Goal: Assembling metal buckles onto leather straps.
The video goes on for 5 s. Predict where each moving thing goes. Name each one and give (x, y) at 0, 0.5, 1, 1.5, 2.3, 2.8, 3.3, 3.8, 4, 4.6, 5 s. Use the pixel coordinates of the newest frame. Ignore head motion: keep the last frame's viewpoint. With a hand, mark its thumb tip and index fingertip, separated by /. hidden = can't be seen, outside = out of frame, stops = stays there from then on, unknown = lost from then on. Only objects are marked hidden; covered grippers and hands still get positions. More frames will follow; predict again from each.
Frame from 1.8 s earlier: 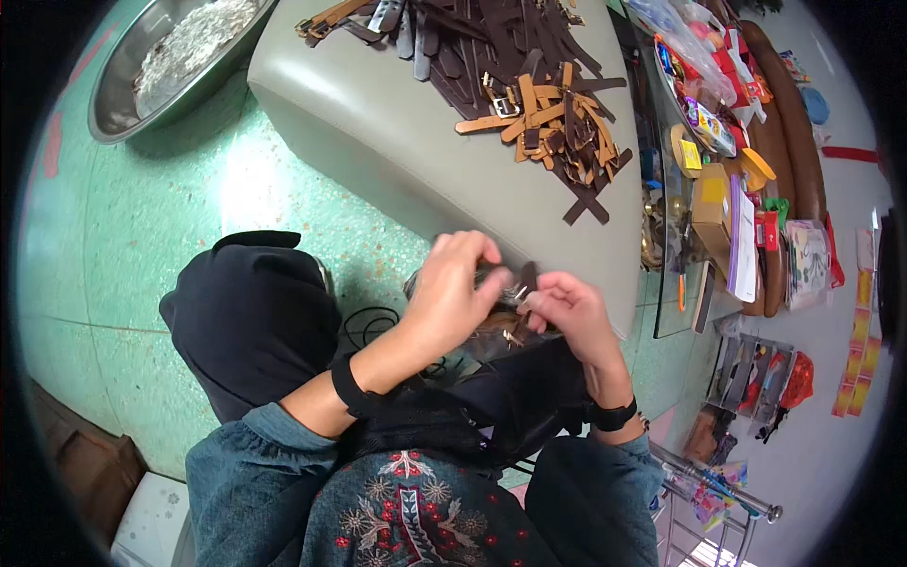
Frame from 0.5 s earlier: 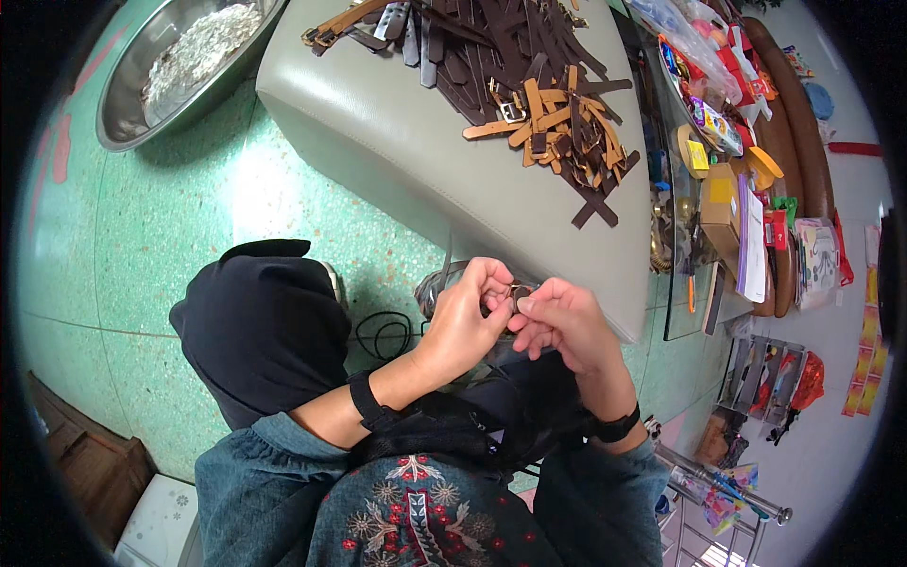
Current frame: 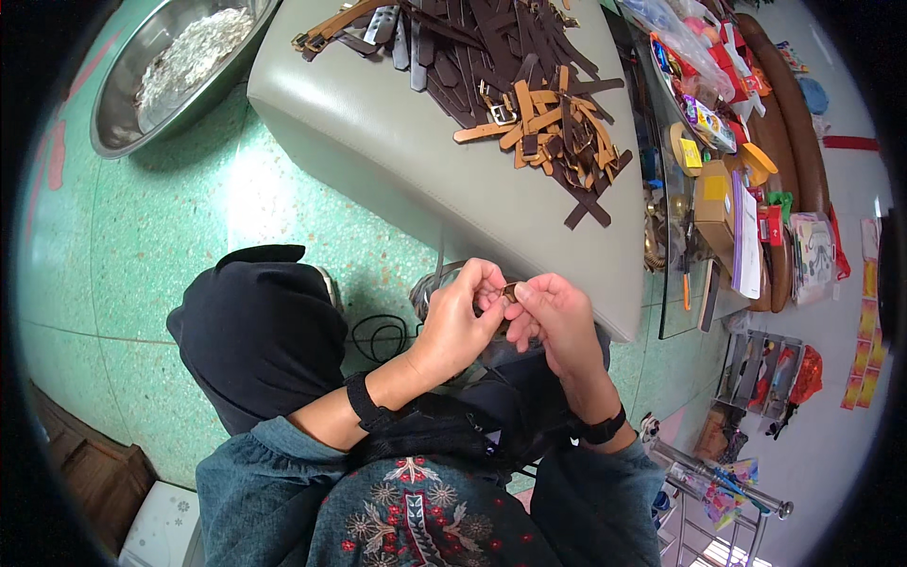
brown leather strap with buckles: (510, 292) (522, 300) (531, 320) (505, 314) (535, 346) (578, 296) (577, 288) (565, 300) (579, 299) (542, 305) (539, 309)
left hand: (503, 298)/(495, 283) (516, 310)/(509, 291) (519, 324)/(523, 316) (519, 327)/(514, 311) (468, 295)/(493, 271) (508, 308)/(520, 284) (494, 326)/(535, 297) (480, 346)/(511, 337) (471, 354)/(492, 348) (515, 306)/(520, 307) (523, 314)/(523, 328)
right hand: (524, 288)/(523, 291) (531, 279)/(530, 279) (560, 287)/(559, 273) (526, 328)/(513, 309) (549, 348)/(544, 347) (612, 299)/(603, 299) (602, 297)/(592, 302) (600, 299)/(590, 303) (598, 299)/(588, 303) (564, 314)/(552, 316) (561, 314)/(548, 315)

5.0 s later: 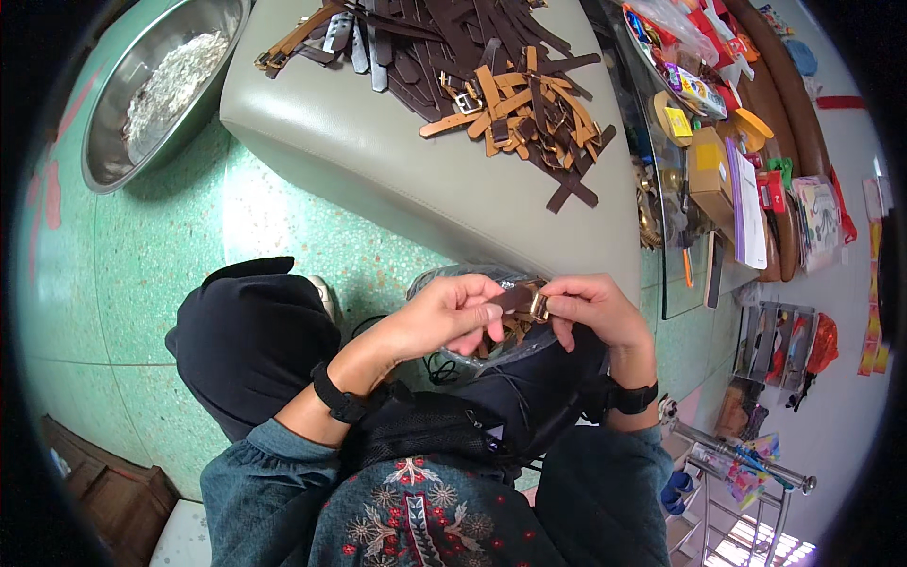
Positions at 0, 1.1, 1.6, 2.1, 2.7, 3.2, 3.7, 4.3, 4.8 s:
brown leather strap with buckles: (524, 299) (517, 327) (506, 309) (503, 295) (502, 296) (513, 300) (507, 269) (504, 266) (494, 262)
left hand: (506, 306)/(509, 320) (508, 318)/(509, 335) (502, 309)/(492, 305) (481, 271)/(482, 278) (490, 287)/(492, 290) (501, 321)/(502, 297) (489, 298)/(491, 279) (495, 299)/(488, 283) (492, 293)/(483, 278)
right hand: (549, 303)/(536, 305) (529, 322)/(524, 330) (522, 307)/(519, 316) (524, 300)/(524, 308) (519, 298)/(520, 308) (522, 302)/(513, 277) (516, 297)/(502, 305) (509, 298)/(508, 309) (501, 293)/(511, 284)

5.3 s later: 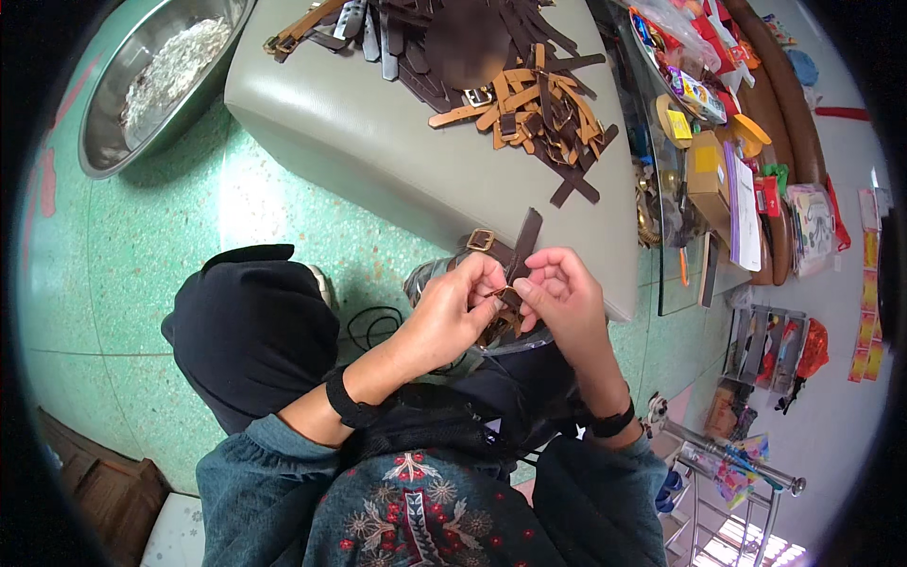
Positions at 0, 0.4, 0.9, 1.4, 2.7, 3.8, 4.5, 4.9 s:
brown leather strap with buckles: (513, 265) (523, 280) (555, 287) (489, 299) hidden hidden hidden hidden
brown leather strap with buckles: hidden hidden hidden hidden hidden (522, 268) (503, 257) (496, 237)
brown T-shaped leather strap with buckle: hidden hidden hidden hidden hidden (499, 239) (513, 241) (532, 238)
left hand: (496, 301)/(495, 286) (507, 309)/(506, 293) (489, 299)/(483, 284) (444, 301)/(446, 288) outside/(382, 14) (508, 250)/(505, 255) (489, 220)/(476, 218) (500, 221)/(499, 196)
right hand: (522, 282)/(535, 263) (539, 271)/(546, 274) (586, 266)/(571, 268) (508, 322)/(504, 312) (541, 281)/(533, 270) (549, 262)/(531, 259) (544, 261)/(538, 262) (556, 251)/(545, 253)

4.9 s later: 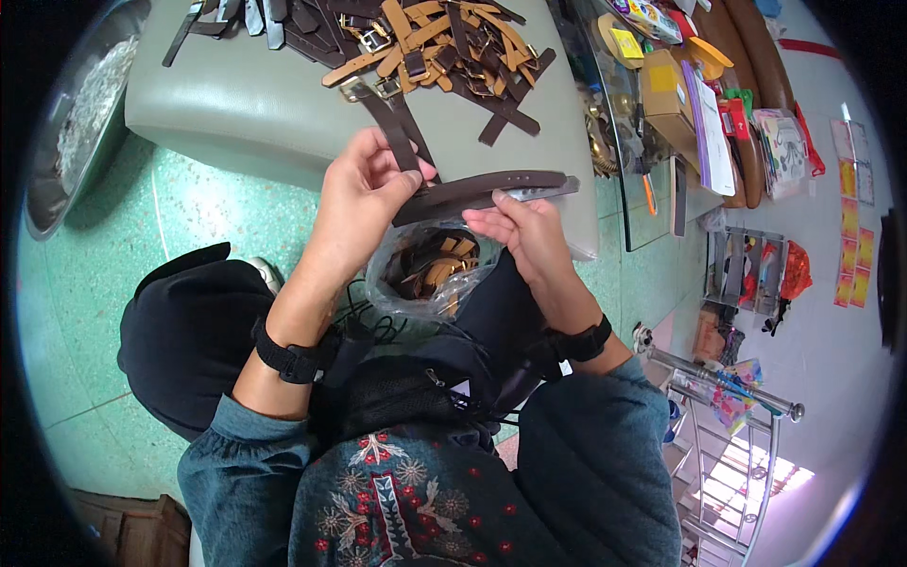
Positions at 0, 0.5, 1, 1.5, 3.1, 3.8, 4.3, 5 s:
brown leather strap with buckles: (422, 191) (418, 173) (403, 172) (439, 192) (474, 224) (453, 280) (435, 274) (434, 270)
brown T-shaped leather strap with buckle: (468, 184) (496, 201) (496, 202) (490, 190) (501, 159) stops
left hand: (418, 173)/(413, 145) (420, 164)/(433, 168) (412, 193)/(421, 186) (438, 194)/(457, 202) (441, 226)/(455, 234) (428, 281)/(440, 292) (431, 273)/(437, 281) (432, 279)/(427, 289)
right hand: (498, 194)/(487, 198) (543, 181)/(548, 190) (538, 182)/(557, 190) (498, 204)/(520, 182) (514, 220)/(512, 210) (479, 258)/(478, 257) (464, 269)/(470, 223) (488, 251)/(483, 249)

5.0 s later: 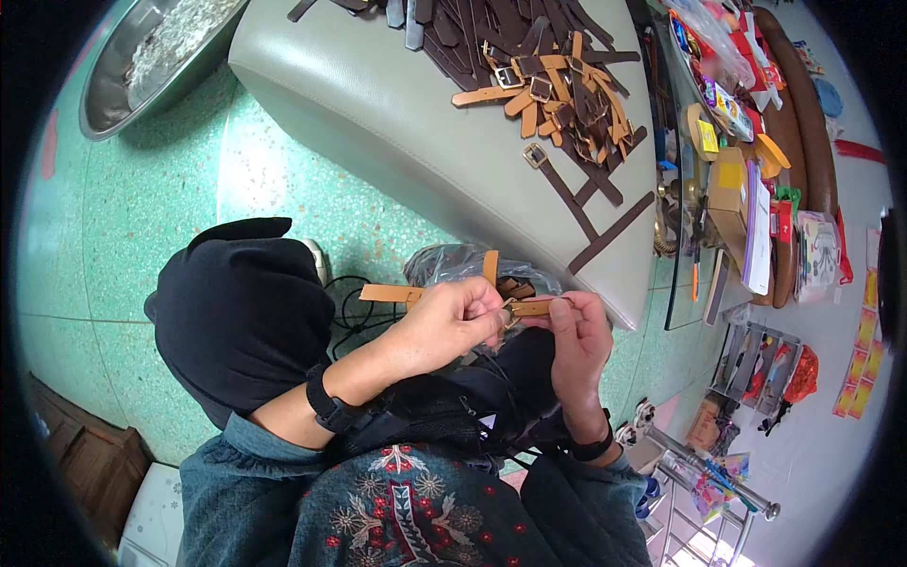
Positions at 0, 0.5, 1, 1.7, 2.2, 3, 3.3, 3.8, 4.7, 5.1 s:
brown leather strap with buckles: (507, 308) (502, 311) (499, 310) (495, 325) (492, 295) (490, 292) (491, 292) (495, 294) (485, 308) (489, 305)
left hand: (505, 315)/(495, 322) (500, 320)/(486, 327) (496, 316)/(482, 325) (494, 333)/(488, 333) (502, 327)/(483, 327) (485, 308)/(477, 290) (482, 305)/(477, 292) (490, 316)/(482, 303) (491, 334)/(495, 316) (487, 330)/(485, 325)
right hand: (560, 303)/(554, 300) (538, 310)/(535, 304) (534, 309)/(531, 309) (507, 334)/(510, 324) (514, 315)/(510, 309) (511, 308)/(504, 310) (505, 302)/(505, 302) (505, 303)/(508, 295) (503, 340)/(502, 288) (503, 334)/(500, 322)

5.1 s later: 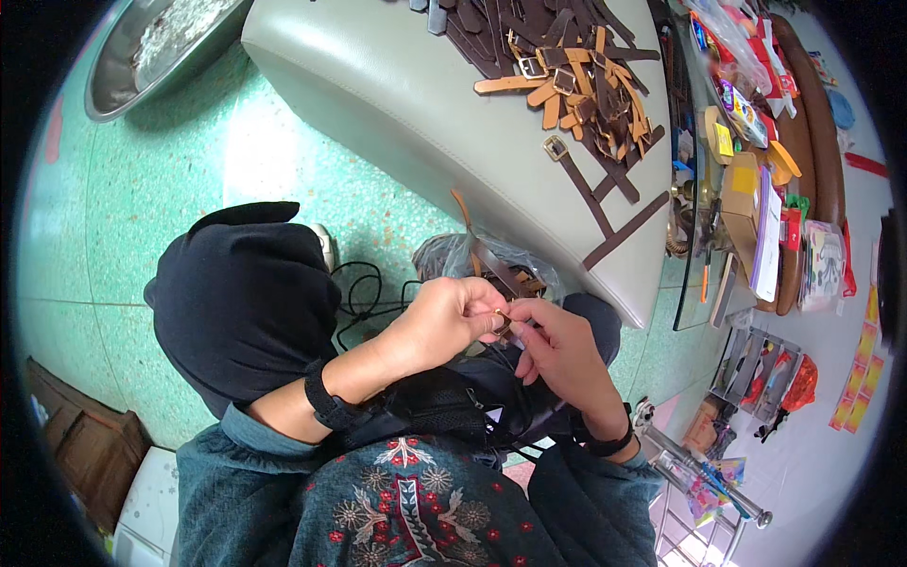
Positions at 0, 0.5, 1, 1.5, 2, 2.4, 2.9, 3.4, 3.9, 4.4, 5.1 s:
brown leather strap with buckles: (503, 298) (508, 305) (533, 299) (553, 281) (538, 310) (530, 294) (522, 319) (518, 328) (514, 322) (515, 314) (505, 293)
left hand: (500, 323)/(498, 318) (487, 282)/(468, 267) (466, 272)/(480, 251) (486, 271)/(487, 269) (492, 303)/(493, 289) (491, 290)/(496, 308) (511, 310)/(516, 326) (512, 326)/(500, 346) (507, 313)/(509, 328) (516, 314)/(501, 302) (492, 274)/(490, 281)
right hand: (516, 328)/(513, 315) (520, 340)/(517, 331) (542, 368)/(532, 354) (564, 345)/(558, 331) (566, 317)/(557, 315) (552, 314)/(543, 317) (541, 324)/(528, 327) (533, 327)/(526, 340) (528, 317)/(522, 326) (526, 306)/(517, 311) (523, 307)/(519, 312)

